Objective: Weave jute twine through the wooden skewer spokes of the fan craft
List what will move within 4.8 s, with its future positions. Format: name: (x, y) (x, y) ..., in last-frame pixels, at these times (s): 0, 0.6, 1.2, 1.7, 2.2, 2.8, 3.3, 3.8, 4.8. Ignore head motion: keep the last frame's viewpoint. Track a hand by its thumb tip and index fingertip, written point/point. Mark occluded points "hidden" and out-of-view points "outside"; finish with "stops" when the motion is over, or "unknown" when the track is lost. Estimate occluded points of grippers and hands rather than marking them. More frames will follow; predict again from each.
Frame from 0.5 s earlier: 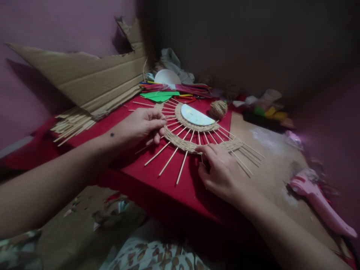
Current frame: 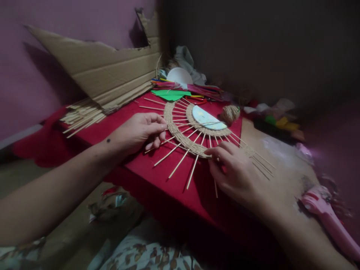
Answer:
semicircular skewer fan craft: (202, 133) (199, 134) (201, 137) (202, 138) (202, 137) (200, 131) stops
strand of jute twine: (168, 129) (168, 153) (159, 146) (157, 158) (159, 136) (169, 112) (167, 108) (166, 109) (172, 111)
left hand: (168, 129)/(166, 129) (159, 146)/(159, 142) (157, 150)/(156, 148) (154, 163)/(151, 157) (156, 139)/(156, 133) (170, 109)/(173, 114) (167, 108)/(165, 114) (166, 106)/(164, 112) (166, 108)/(165, 115)
right hand: (212, 160)/(204, 156) (184, 152)/(182, 155) (180, 166)/(181, 167) (181, 164)/(181, 165) (183, 163)/(183, 165) (183, 159)/(181, 164) (187, 160)/(178, 162) (187, 160)/(179, 162) (220, 119)/(212, 119)

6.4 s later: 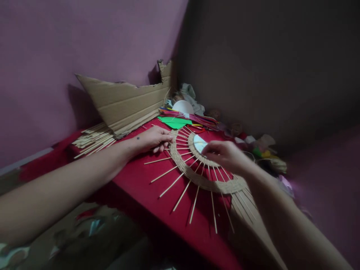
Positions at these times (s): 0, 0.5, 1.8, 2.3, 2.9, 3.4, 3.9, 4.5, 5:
semicircular skewer fan craft: (200, 165) (203, 167) (202, 167) (203, 168) (212, 167) (213, 169) (214, 169) (212, 170) (212, 171)
strand of jute twine: (194, 145) (174, 146) (154, 143) (162, 141) (180, 153) (181, 152) (176, 150) (165, 150) (160, 166)
left hand: (174, 139)/(171, 144) (173, 136)/(170, 142) (144, 149)/(144, 154) (159, 147)/(152, 154) (182, 154)/(175, 159) (181, 149)/(177, 155) (180, 148)/(176, 152) (157, 157)/(158, 159) (152, 162)/(152, 165)
right hand: (209, 153)/(204, 155) (180, 155)/(174, 155) (172, 155)/(171, 154) (172, 155)/(170, 158) (187, 178)/(184, 176) (188, 167)/(185, 166) (183, 160)/(177, 161) (177, 159)/(176, 160) (178, 157)/(177, 160)

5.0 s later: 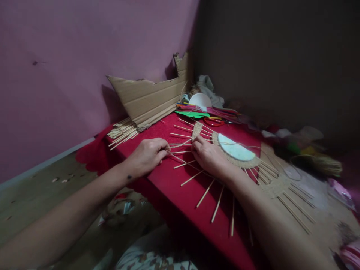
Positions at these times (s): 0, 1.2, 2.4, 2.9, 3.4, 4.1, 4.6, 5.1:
strand of jute twine: (177, 156) (190, 141) (186, 130) (176, 134) (171, 137) (190, 129) (190, 129) (187, 128)
left hand: (168, 152)/(169, 155) (187, 130)/(188, 133) (187, 125)/(184, 126) (176, 124)/(169, 128) (169, 128)/(165, 129) (195, 122)/(191, 122) (194, 121)/(191, 122) (187, 116)/(186, 117)
right hand: (193, 148)/(193, 152) (197, 150)/(195, 150) (189, 135)/(186, 137) unknown

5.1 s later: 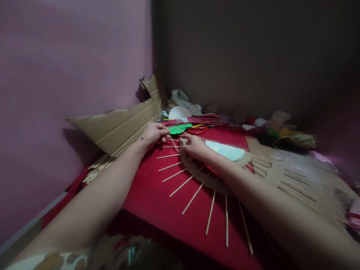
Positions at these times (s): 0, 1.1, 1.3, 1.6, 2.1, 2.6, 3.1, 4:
strand of jute twine: (174, 144) (167, 146) (167, 148) (169, 147) (181, 141) (177, 154) (179, 146) (172, 151)
left hand: (170, 133)/(170, 133) (161, 139)/(162, 142) (160, 141)/(162, 141) (166, 138)/(167, 139) (175, 147)/(175, 148) (178, 151)/(176, 151) (179, 150)/(177, 151) (165, 159)/(162, 161)

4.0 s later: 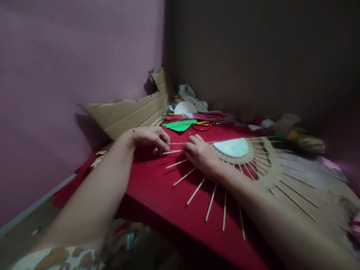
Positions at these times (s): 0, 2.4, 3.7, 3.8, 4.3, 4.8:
strand of jute twine: (176, 144) (262, 145) (205, 171) (203, 172) (200, 178) (200, 179)
left hand: (169, 152)/(165, 153) (193, 157)/(191, 162) (187, 155)/(190, 154) (187, 155)/(190, 154) (189, 155)/(190, 154) (189, 159)/(190, 159)

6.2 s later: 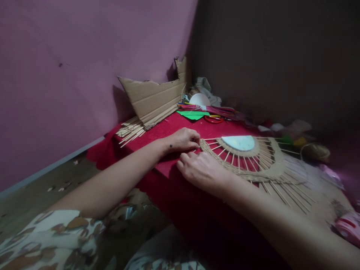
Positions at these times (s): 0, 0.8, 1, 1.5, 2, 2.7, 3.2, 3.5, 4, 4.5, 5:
strand of jute twine: (190, 153) (195, 155) (207, 155) (214, 160) (216, 162) (213, 168) (213, 169) (209, 174) (208, 174) (206, 167) (209, 170)
left hand: (197, 146)/(198, 147) (197, 147)/(198, 147) (198, 147)/(197, 147) (197, 137)/(198, 138) (199, 138)/(200, 138) (208, 156)/(210, 158) (210, 157)/(210, 161) (209, 157)/(209, 160) stops
right hand: (183, 164)/(183, 166) (204, 170)/(197, 167) (221, 161)/(213, 160) (227, 166)/(224, 169) (228, 167)/(225, 171) (222, 177)/(216, 180) (222, 182)/(218, 183) (216, 189)/(214, 195) (215, 196)/(212, 202) (208, 192)/(207, 196) (210, 203)/(214, 205)

